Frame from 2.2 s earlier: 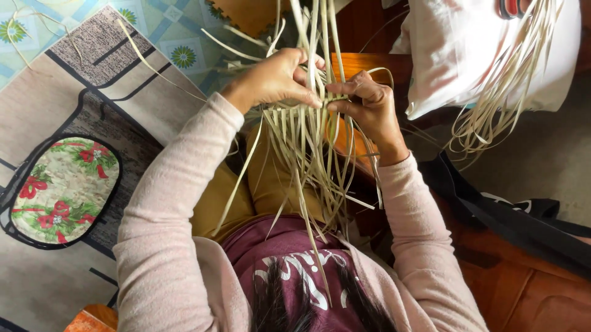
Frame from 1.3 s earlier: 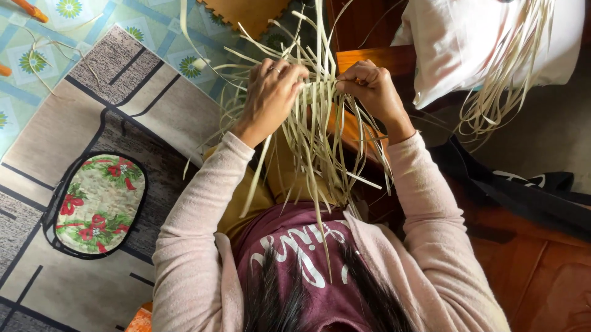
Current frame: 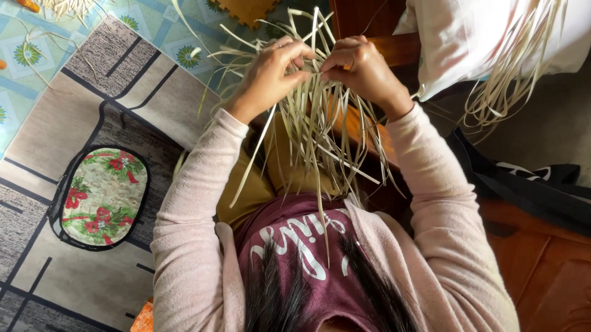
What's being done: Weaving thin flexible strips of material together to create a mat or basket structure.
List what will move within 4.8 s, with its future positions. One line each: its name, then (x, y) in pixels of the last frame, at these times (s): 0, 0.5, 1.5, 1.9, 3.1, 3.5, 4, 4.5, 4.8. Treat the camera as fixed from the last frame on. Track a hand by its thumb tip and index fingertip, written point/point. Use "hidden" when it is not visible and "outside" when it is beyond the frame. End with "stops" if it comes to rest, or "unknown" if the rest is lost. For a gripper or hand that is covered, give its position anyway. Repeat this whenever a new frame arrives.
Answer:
partly woven leaf-strip piece: (314, 97) (310, 89) (310, 92) (320, 78) (335, 101) (325, 84) (323, 79) (328, 99) (329, 107)
left hand: (307, 75)/(310, 61) (278, 64)/(281, 65) (284, 77)/(283, 66) (298, 76)/(287, 70) (303, 89)/(299, 94) (277, 90)/(271, 61) (285, 95)/(277, 77) (290, 112)/(286, 106) (300, 110)/(287, 89)
right hand: (319, 74)/(322, 74) (326, 72)/(327, 67) (328, 71)/(327, 68) (325, 56)/(326, 46) (362, 80)/(352, 68) (343, 90)/(339, 70) (334, 89)/(338, 77) (357, 96)/(351, 100) (354, 104)/(357, 103)

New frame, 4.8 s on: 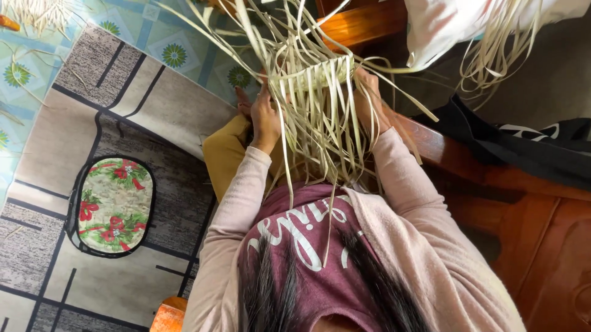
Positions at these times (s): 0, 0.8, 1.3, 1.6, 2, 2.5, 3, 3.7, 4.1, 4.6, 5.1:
partly woven leaf-strip piece: (314, 89) (312, 81) (313, 79) (312, 82) (316, 81) (313, 75) (316, 77) (313, 73) (321, 77) (318, 75) (316, 74)
left hand: (287, 97)/(270, 76) (274, 96)/(265, 74) (270, 113)/(259, 75) (259, 92)/(254, 76) (283, 75)/(279, 73) (286, 73)/(276, 60) (239, 80)/(231, 51) (240, 60)/(254, 75) (216, 48)/(224, 20) (160, 14)/outside (281, 60)/(278, 55)
right hand: (339, 84)/(341, 83) (336, 78)/(343, 62) (332, 67)/(342, 65) (330, 70)/(343, 71) (338, 67)/(338, 68) (334, 64)/(343, 67) (347, 80)/(349, 42) (272, 168)/(269, 156) (291, 147)/(289, 151) (272, 152)/(267, 143) (276, 162)/(269, 155)

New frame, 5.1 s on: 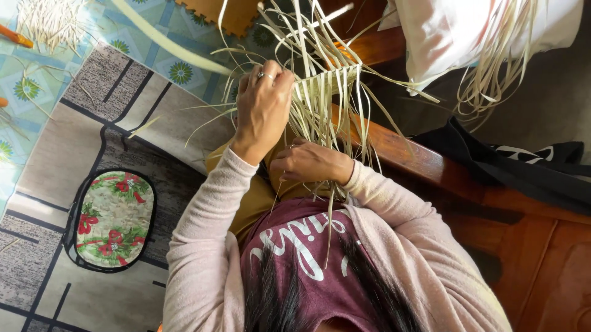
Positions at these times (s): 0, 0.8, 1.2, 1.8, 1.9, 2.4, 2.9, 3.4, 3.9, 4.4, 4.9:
partly woven leaf-strip piece: (323, 97) (311, 97) (313, 100) (311, 98) (313, 96) (318, 95) (323, 96) (320, 101) (322, 99) (315, 96) (321, 93)
left hand: (291, 84)/(288, 79) (282, 87)/(284, 85) (287, 87)/(285, 90) (282, 85)/(278, 90) (281, 82)/(278, 87) (281, 84)/(285, 86) (294, 88)/(294, 90) (303, 93)/(299, 92) (302, 90)/(296, 89) (296, 80)/(295, 82) (289, 83)/(288, 84)
right hand: (283, 178)/(276, 172) (279, 62)/(293, 64) (284, 63)/(298, 65) (274, 55)/(286, 55) (274, 52)/(287, 53) (291, 114)/(294, 112) (304, 104)/(300, 102) (303, 91)/(304, 96) (305, 54)/(306, 71) (295, 82)/(307, 78) (300, 121)/(302, 116)

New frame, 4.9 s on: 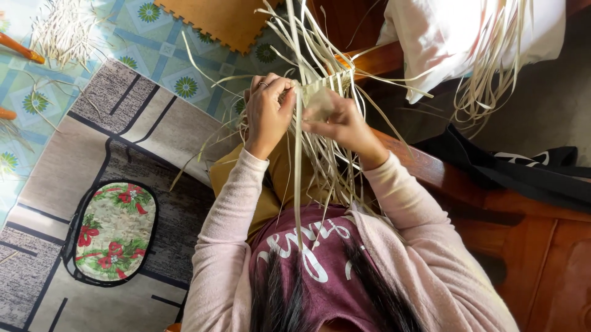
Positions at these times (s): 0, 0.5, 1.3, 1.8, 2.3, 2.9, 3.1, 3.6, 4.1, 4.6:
left hand: (293, 91)/(292, 92) (293, 96)/(292, 101) (300, 95)/(298, 102) (305, 93)/(301, 97) (293, 91)/(297, 90) (302, 97)/(301, 97) (304, 90)/(299, 98) (300, 98)/(295, 105) (302, 92)/(300, 90) (297, 92)/(305, 88)
right hand: (305, 125)/(306, 120) (302, 108)/(303, 105) (372, 48)/(357, 60) (299, 72)/(303, 74) (308, 118)/(301, 115) (314, 93)/(310, 97) (318, 68)/(312, 77) (297, 86)/(318, 90) (305, 84)/(310, 88) (312, 111)/(313, 105)

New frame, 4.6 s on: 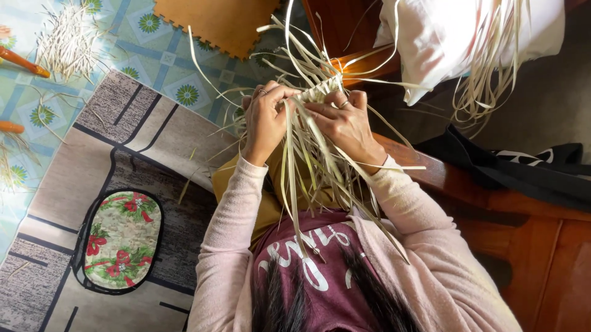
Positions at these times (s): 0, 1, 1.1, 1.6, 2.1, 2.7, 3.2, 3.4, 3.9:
partly woven leaf-strip piece: (316, 106) (316, 115) (317, 117) (312, 116) (310, 110) (293, 110) stops
left hand: (292, 100)/(299, 96) (303, 108)/(305, 107) (305, 110)/(306, 109) (308, 105)/(308, 107) (301, 103)/(285, 100) (265, 89)/(263, 68) (262, 105)/(262, 108) (262, 103)/(264, 107) (262, 106)/(261, 96)
right hand: (306, 119)/(308, 113) (311, 113)/(307, 112) (309, 109)/(308, 112) (318, 116)/(308, 111) (269, 62)/(264, 84) (278, 108)/(271, 94) (272, 103)/(265, 93) (278, 100)/(263, 91) (272, 96)/(265, 101)

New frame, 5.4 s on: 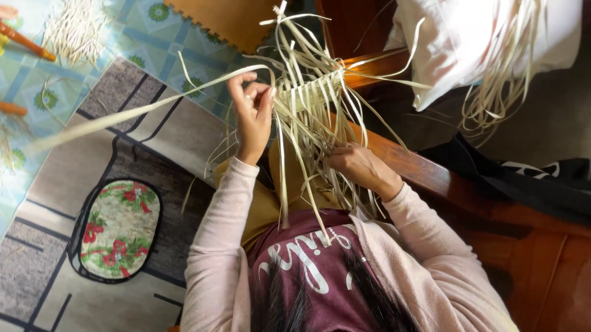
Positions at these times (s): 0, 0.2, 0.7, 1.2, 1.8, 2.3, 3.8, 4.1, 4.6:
left hand: (269, 88)/(254, 73) (268, 96)/(272, 92) (283, 102)/(284, 102) (282, 124)/(279, 115) (285, 129)/(284, 112) (279, 122)/(283, 113) (298, 119)/(294, 136) (300, 120)/(303, 128) (295, 122)/(299, 126)
right hand: (328, 166)/(331, 169) (340, 181)/(341, 179) (354, 178)/(347, 162) (330, 154)/(327, 148) (316, 150)/(309, 136) (285, 128)/(293, 113) (305, 140)/(298, 131) (314, 131)/(314, 110) (314, 142)/(313, 114)

